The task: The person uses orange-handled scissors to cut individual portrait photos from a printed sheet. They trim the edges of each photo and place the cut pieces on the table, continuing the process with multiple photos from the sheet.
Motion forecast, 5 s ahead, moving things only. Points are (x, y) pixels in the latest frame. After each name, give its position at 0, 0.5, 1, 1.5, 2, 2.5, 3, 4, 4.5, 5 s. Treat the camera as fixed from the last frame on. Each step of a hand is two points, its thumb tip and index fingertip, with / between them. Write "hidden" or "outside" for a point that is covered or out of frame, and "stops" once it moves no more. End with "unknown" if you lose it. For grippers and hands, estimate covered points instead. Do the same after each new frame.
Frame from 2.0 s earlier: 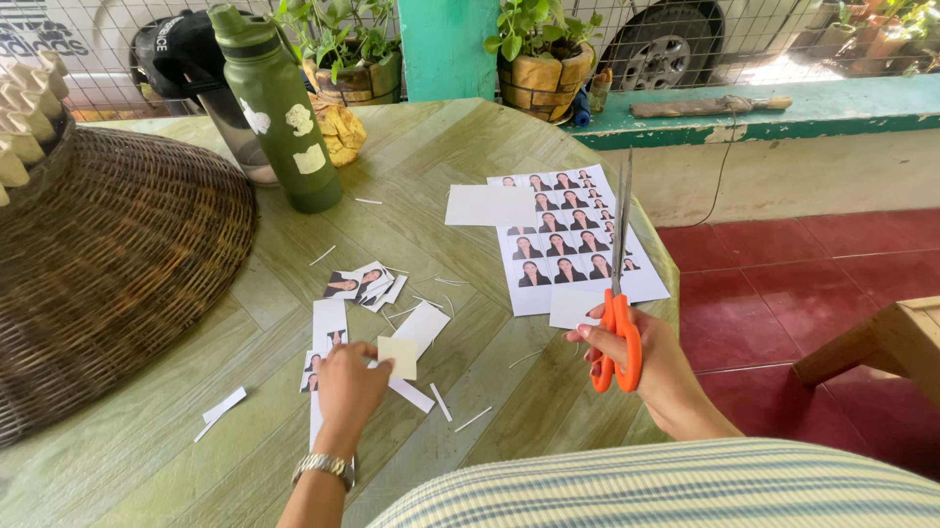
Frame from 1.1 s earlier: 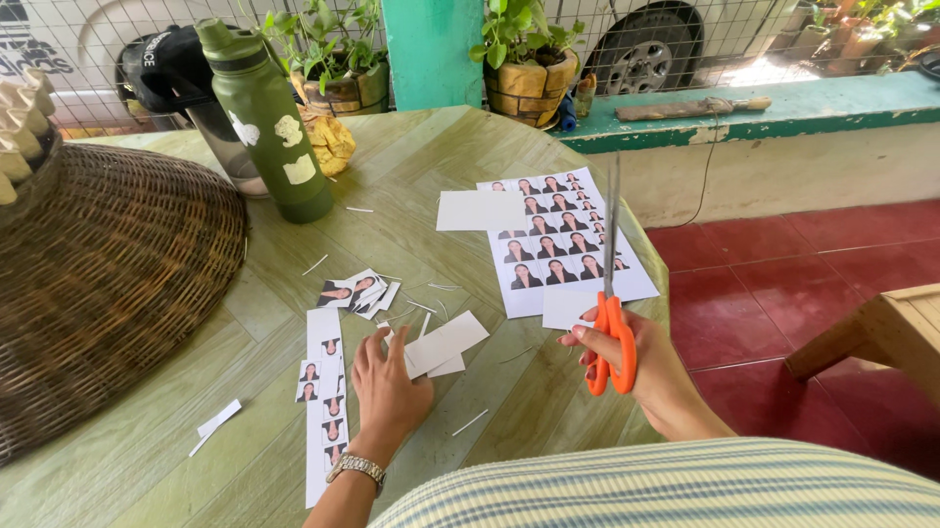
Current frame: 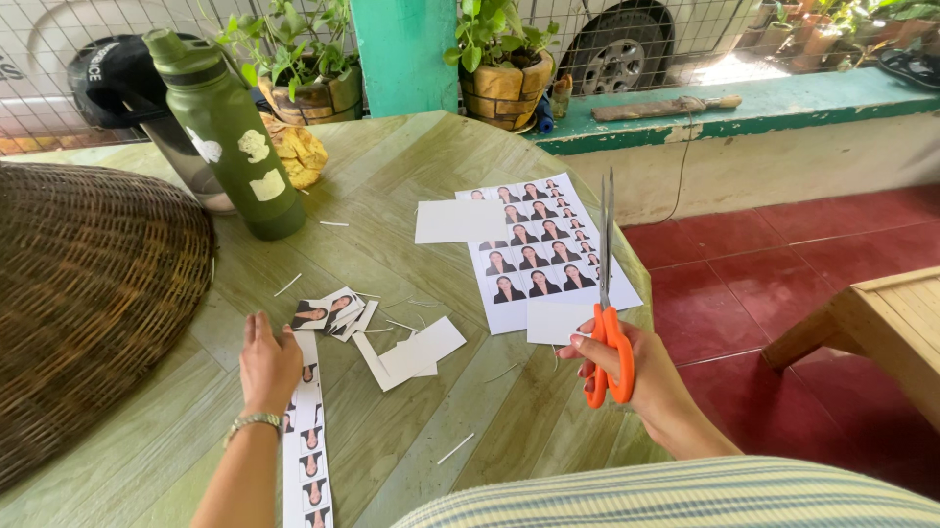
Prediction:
orange-handled scissors: (605, 305) (607, 311) (608, 307) (628, 307) (631, 300) (647, 292) (652, 289) (646, 294) (647, 291) (620, 253)
L-shaped white paper scrap: (423, 349) (423, 349) (423, 349) (437, 317) (442, 305) (423, 290) stops
small square white paper scrap: (425, 367) (425, 367) (425, 367) (428, 350) (430, 336) (399, 343) stops
narrow white paper strip: (238, 403) (286, 351) (335, 423) (335, 423) (384, 358) (389, 327) (389, 327) (389, 327) (389, 327) hidden
long strip of small portraits: (307, 431) (304, 453) (296, 428) stops
sheet of six portraits: (460, 220) (460, 220) (460, 220) (460, 220) (460, 220) (454, 219) (456, 202) (449, 399) (452, 452) (452, 452)
large portrait photo print: (562, 321) (562, 321) (562, 321) (562, 321) (562, 321) (562, 321) (562, 321) (562, 321) (520, 268) (527, 302)
left hand: (290, 329)/(262, 311) (282, 373)/(269, 363) (416, 429)/(412, 377) (466, 313)/(443, 276) (448, 332)/(400, 303) (453, 251)/(447, 210) (450, 225)/(452, 217) (497, 357)/(482, 295) (506, 278)/(506, 269) (506, 276)/(513, 269)
right hand: (581, 338)/(576, 342) (583, 339)/(579, 347) (582, 337)/(578, 344) (601, 335)/(597, 340) (607, 328)/(601, 331) (619, 319)/(615, 325) (624, 312)/(618, 321) (624, 313)/(616, 336) (628, 314)/(617, 343) (571, 286)/(584, 282)

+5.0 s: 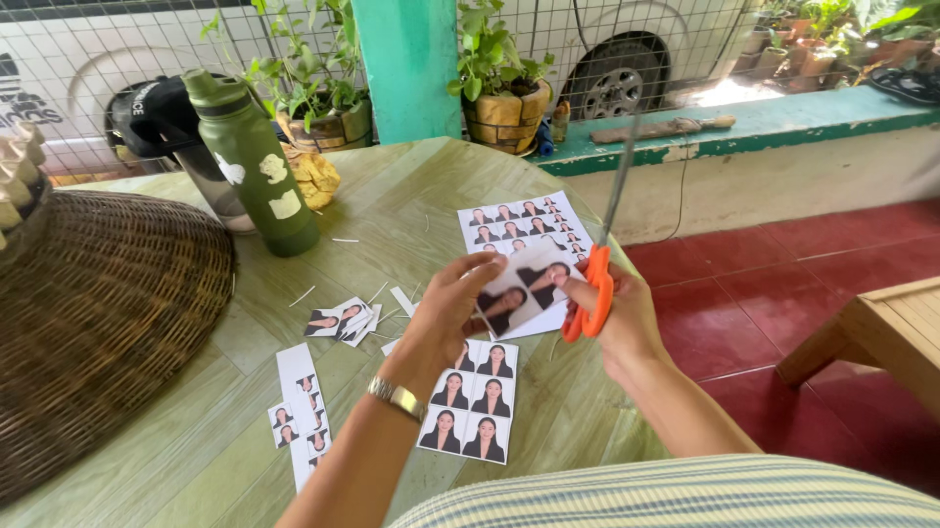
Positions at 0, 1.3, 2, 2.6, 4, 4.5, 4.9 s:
orange-handled scissors: (601, 246) (525, 354) (527, 353) (526, 348) (535, 348) (533, 348) (509, 361)
large portrait photo print: (521, 290) (467, 243) (468, 242) (466, 237) (466, 235) (460, 237) (432, 273)
left hand: (503, 270)/(509, 267) (463, 249)/(472, 255) (467, 249)/(477, 253) (468, 245)/(479, 247) (473, 240)/(481, 243) (471, 240)/(479, 243) (445, 275)/(450, 276)
right hand: (560, 276)/(571, 274) (532, 377)/(520, 407) (531, 375)/(526, 407) (523, 379)/(558, 420) (534, 372)/(545, 412) (528, 378)/(560, 421) (513, 387)/(521, 424)

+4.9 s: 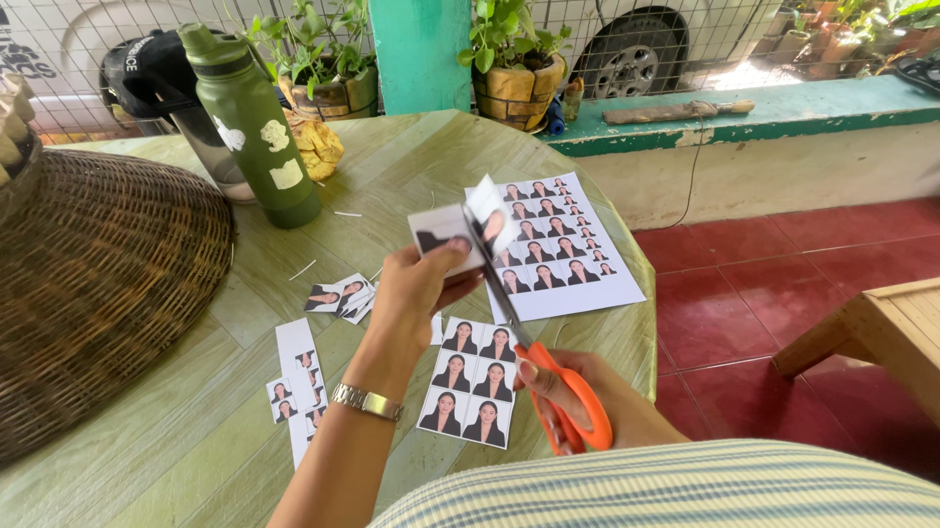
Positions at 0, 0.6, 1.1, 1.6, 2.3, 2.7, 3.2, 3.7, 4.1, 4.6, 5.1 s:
orange-handled scissors: (521, 336) (527, 326) (550, 311) (539, 304) (542, 300) (541, 301) (542, 300) (540, 300) (532, 307) (529, 318) (542, 301)
large portrait photo print: (446, 241) (424, 228) (437, 202) (460, 186) (467, 184) (467, 184) (466, 184) (466, 183) (456, 193) (434, 184) (477, 197)
left hand: (459, 244)/(464, 245) (439, 235)/(429, 242) (459, 221)/(446, 227) (472, 192)/(480, 215) (487, 191)/(501, 214) (487, 193)/(499, 218) (485, 190)/(497, 221) (486, 191)/(500, 217) (471, 197)/(481, 216) (435, 192)/(432, 190) (474, 200)/(483, 211)
right hand: (525, 362)/(531, 400) (528, 354)/(529, 381) (554, 345)/(524, 351) (571, 334)/(523, 360) (572, 325)/(528, 361) (568, 325)/(528, 362) (560, 320)/(534, 361) (555, 325)/(531, 366) (532, 338)/(532, 375) (542, 343)/(524, 376) (565, 325)/(525, 357)

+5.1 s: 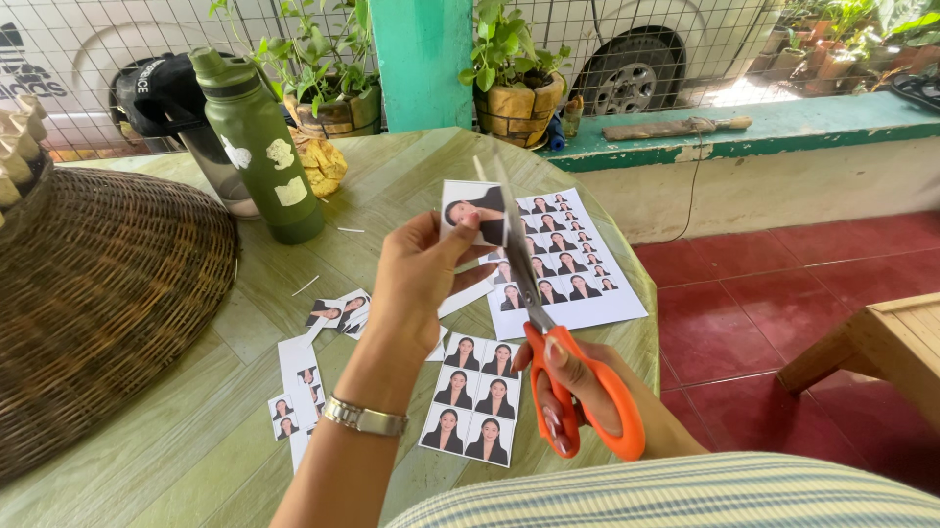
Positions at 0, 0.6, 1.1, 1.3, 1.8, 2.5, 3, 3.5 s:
large portrait photo print: (474, 214) (475, 196) (475, 196) (474, 196) (478, 193) (478, 192) (432, 205) (461, 196)
left hand: (471, 217)/(480, 228) (476, 199)/(488, 210) (476, 197)/(489, 210) (475, 198)/(488, 209) (477, 193)/(487, 209) (477, 192)/(485, 207) (434, 203)/(417, 202) (462, 198)/(468, 216)

